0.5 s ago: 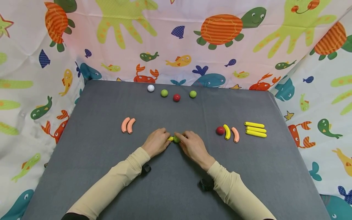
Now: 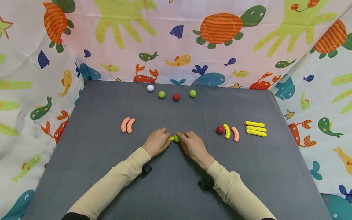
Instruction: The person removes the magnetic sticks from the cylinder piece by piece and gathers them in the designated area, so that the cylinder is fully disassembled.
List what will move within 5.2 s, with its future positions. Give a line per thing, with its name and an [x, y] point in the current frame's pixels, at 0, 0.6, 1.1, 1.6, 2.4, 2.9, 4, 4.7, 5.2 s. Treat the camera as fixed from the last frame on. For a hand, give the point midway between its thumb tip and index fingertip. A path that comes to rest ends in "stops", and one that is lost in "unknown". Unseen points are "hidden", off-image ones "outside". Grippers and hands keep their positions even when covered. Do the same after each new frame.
green ball: [177, 139] [175, 139] [177, 139] [177, 139] [177, 139] [177, 139] [179, 141] [185, 124] [183, 94]
pink curved magnetic stick: hidden hidden [188, 139] [176, 138] [149, 131] [134, 126] stops
left hand: [172, 140] [170, 139] [170, 139] [180, 135] [138, 122] [163, 132] [174, 142] stops
right hand: [180, 137] [181, 138] [184, 135] [181, 133] [186, 132] [183, 135] [178, 141] [190, 122] [190, 124]

